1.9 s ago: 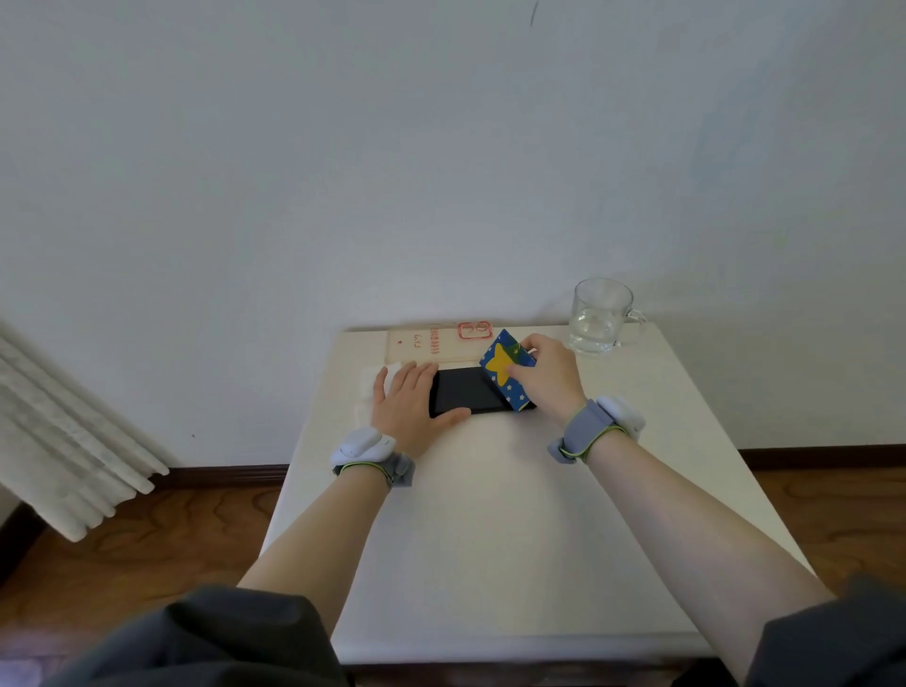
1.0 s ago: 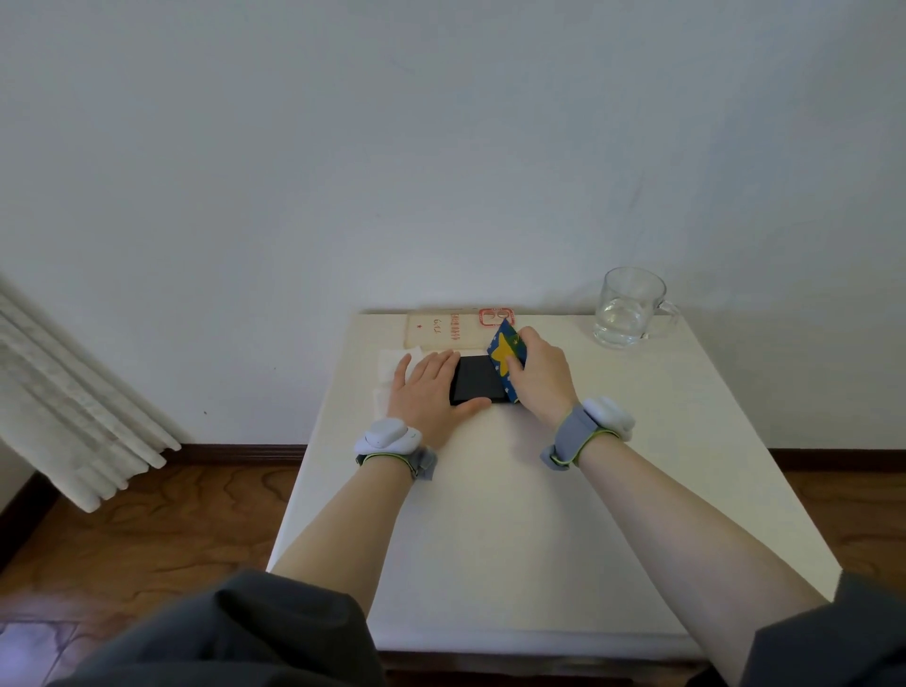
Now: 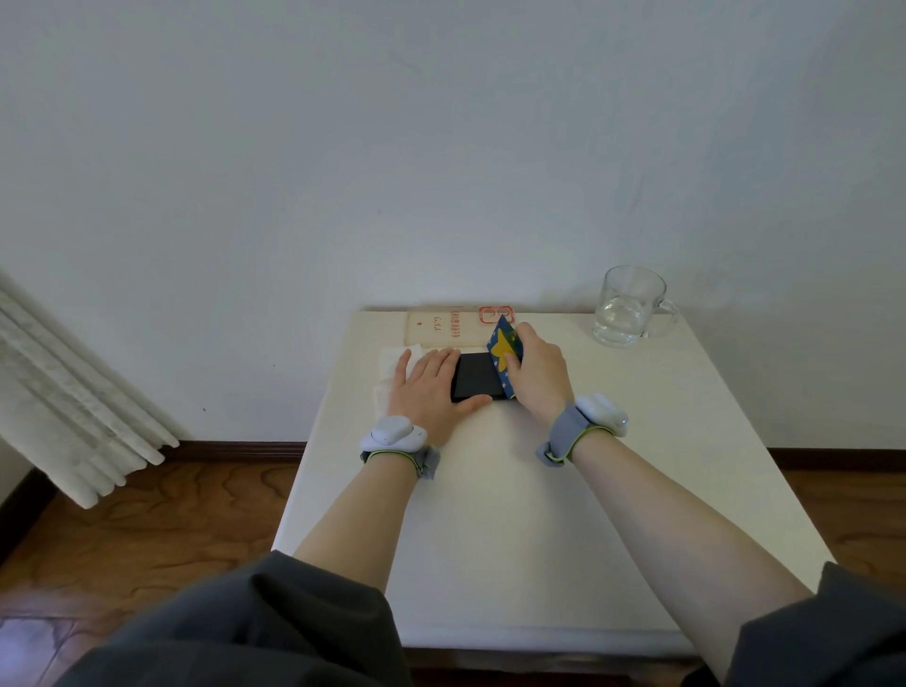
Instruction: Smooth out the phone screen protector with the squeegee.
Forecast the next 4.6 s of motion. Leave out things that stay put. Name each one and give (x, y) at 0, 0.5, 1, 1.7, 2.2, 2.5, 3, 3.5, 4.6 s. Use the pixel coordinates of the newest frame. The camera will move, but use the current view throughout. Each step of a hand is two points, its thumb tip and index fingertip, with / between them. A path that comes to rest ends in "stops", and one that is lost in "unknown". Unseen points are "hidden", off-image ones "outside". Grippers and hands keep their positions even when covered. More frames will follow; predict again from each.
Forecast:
blue squeegee card with yellow star: (505, 354) (527, 338) (544, 372) (539, 376) (531, 377) (528, 377) (532, 378) (528, 377) (538, 374)
left hand: (486, 387)/(456, 343) (486, 387)/(460, 340) (484, 390)/(486, 370) stops
right hand: (511, 350)/(514, 341) (530, 337)/(531, 331) (542, 369)/(536, 353) (536, 361)/(538, 359) (531, 363)/(529, 359) (523, 367)/(529, 365) (523, 366)/(529, 365) (520, 366)/(529, 364) (528, 361)/(542, 360)

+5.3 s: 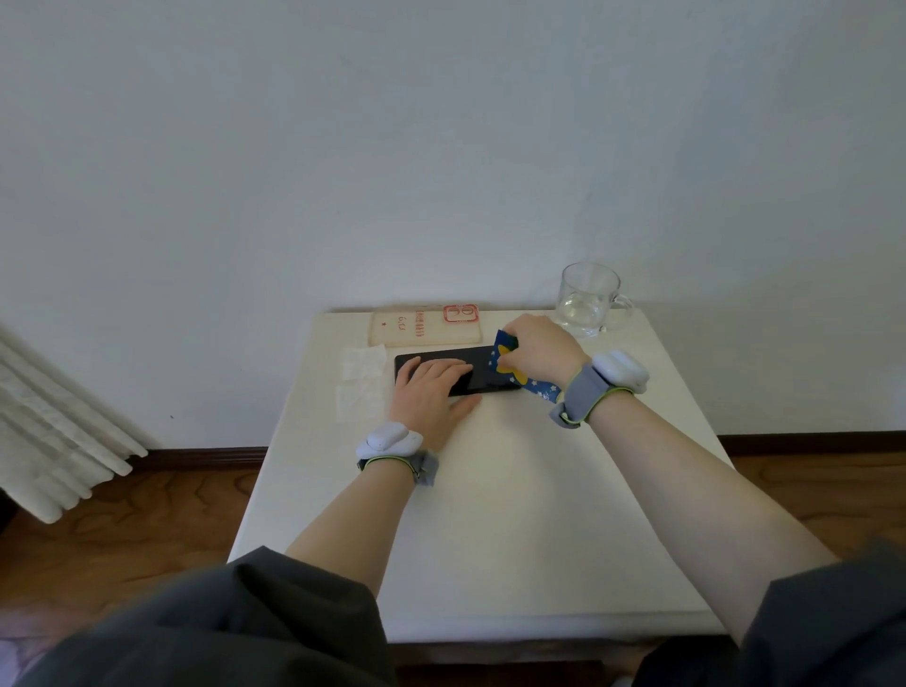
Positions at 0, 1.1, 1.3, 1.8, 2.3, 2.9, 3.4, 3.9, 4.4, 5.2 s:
blue squeegee card with yellow star: (517, 367) (534, 329) (526, 349) (522, 380) (513, 369) (511, 365) (521, 360) (513, 352) (527, 332) (506, 351)
left hand: (476, 387)/(468, 359) (447, 379)/(460, 355) (474, 395)/(489, 380) (474, 393)/(495, 368) (474, 395)/(494, 372) (475, 392)/(498, 367) stops
right hand: (509, 361)/(517, 360) (533, 317)/(529, 324) (531, 344)/(515, 346) (521, 375)/(510, 376) (514, 356)/(501, 358) (511, 345)/(500, 348) (522, 352)/(518, 356) (517, 342)/(512, 351) (528, 327)/(519, 328) (516, 339)/(506, 346)

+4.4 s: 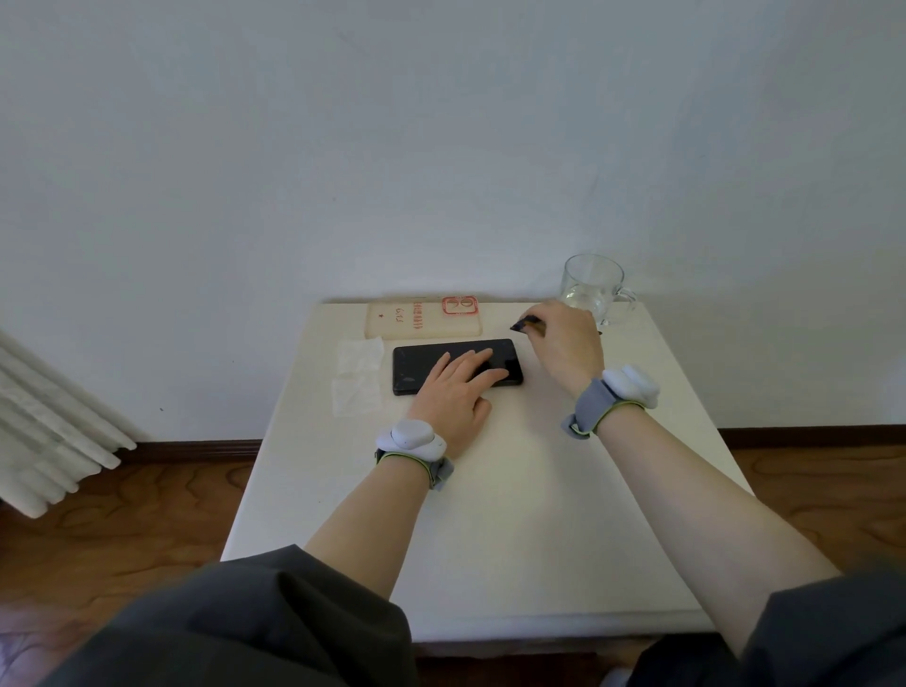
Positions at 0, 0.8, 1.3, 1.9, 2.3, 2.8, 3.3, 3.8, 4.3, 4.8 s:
blue squeegee card with yellow star: (529, 324) (508, 344) (502, 342) (509, 339) (521, 331) (504, 343) (508, 336) (500, 340) (541, 354) (528, 357)
right hand: (531, 319)/(521, 321) (518, 332)/(507, 339) (514, 331)/(502, 339) (526, 327)/(513, 337) (536, 328)/(521, 335) (521, 332)/(508, 345) (524, 329)/(514, 337) (517, 332)/(505, 345) (544, 341)/(548, 339) (528, 348)/(537, 340)

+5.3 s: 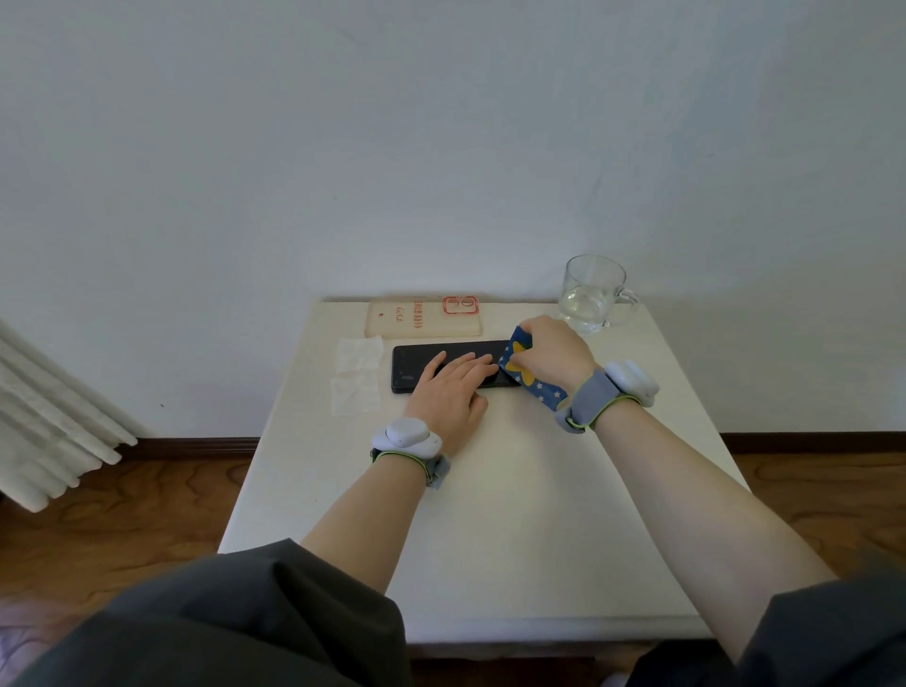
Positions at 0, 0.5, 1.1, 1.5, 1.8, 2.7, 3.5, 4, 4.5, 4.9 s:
blue squeegee card with yellow star: (527, 368) (527, 370) (533, 374) (516, 375) (549, 363) (516, 351) (478, 350) (435, 353) (436, 349) (439, 347)
left hand: (475, 385)/(494, 356) (474, 387)/(493, 358) (473, 386)/(492, 354) (472, 388)/(491, 354) (469, 386)/(481, 347) (420, 385)/(396, 357) (416, 385)/(396, 359) (418, 386)/(396, 354) stops
right hand: (522, 359)/(531, 354) (527, 359)/(534, 356) (531, 359)/(537, 355) (520, 356)/(525, 356) (548, 343)/(558, 345) (512, 357)/(524, 341) (477, 347)/(480, 343) (433, 352)/(433, 349) (440, 352)/(434, 345) (447, 346)/(445, 347)

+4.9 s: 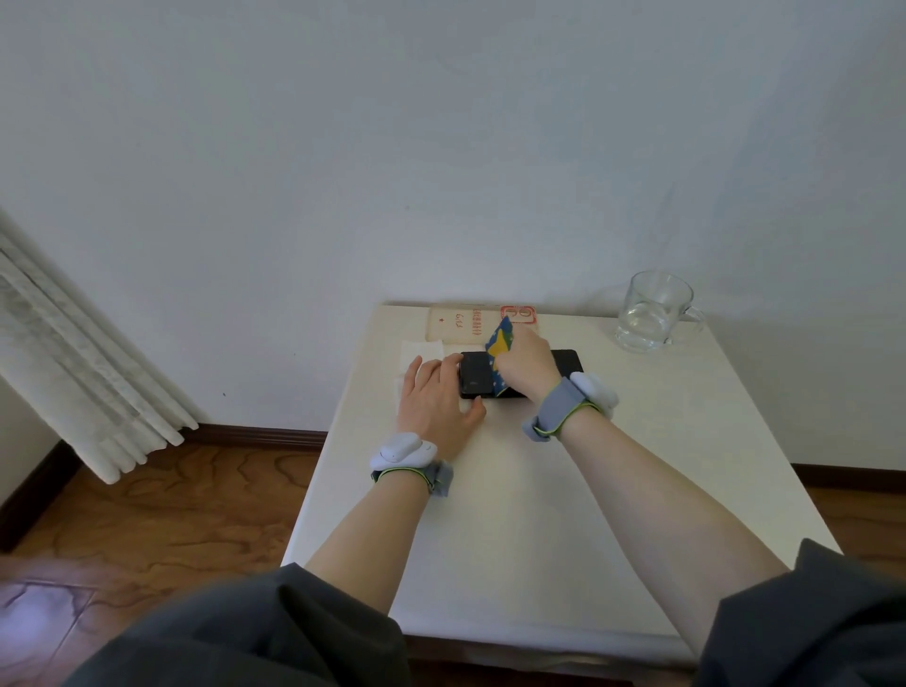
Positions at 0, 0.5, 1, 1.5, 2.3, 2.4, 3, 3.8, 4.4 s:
blue squeegee card with yellow star: (500, 354) (495, 354) (489, 355) (491, 351) (489, 352) (482, 354) (490, 349) (484, 350) (481, 351)
left hand: (478, 391)/(458, 353) (478, 391)/(458, 352) (476, 392)/(458, 353) (471, 393)/(459, 354) (467, 395)/(458, 352) (468, 397)/(460, 355) (467, 396)/(458, 350) stops
right hand: (507, 354)/(507, 354) (504, 347)/(508, 352) (494, 357)/(491, 353) (491, 352)/(489, 349) (490, 354)/(489, 350) (484, 352)/(484, 349) (489, 355)/(496, 341) stops

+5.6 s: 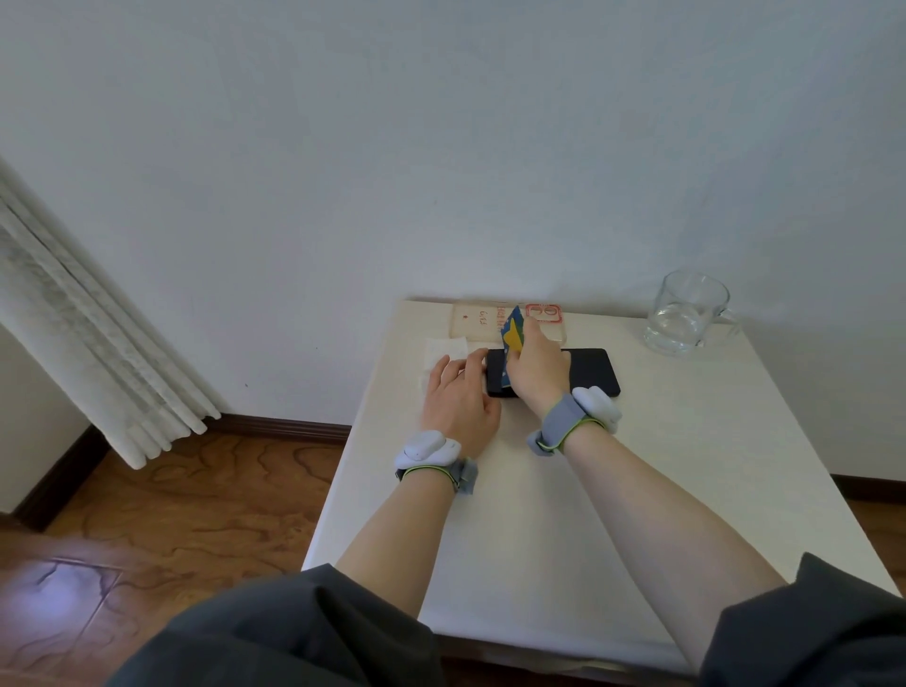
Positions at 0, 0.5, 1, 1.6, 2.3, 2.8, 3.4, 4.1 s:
blue squeegee card with yellow star: (512, 344) (531, 347) (509, 344) (548, 338) (506, 346) (535, 346) (510, 348) (544, 347)
right hand: (518, 347)/(521, 328) (534, 353)/(539, 330) (517, 347)/(520, 328) (550, 340)/(551, 332) (508, 349)/(511, 337) (539, 349)/(542, 329) (514, 351)/(516, 335) (551, 345)/(549, 331)

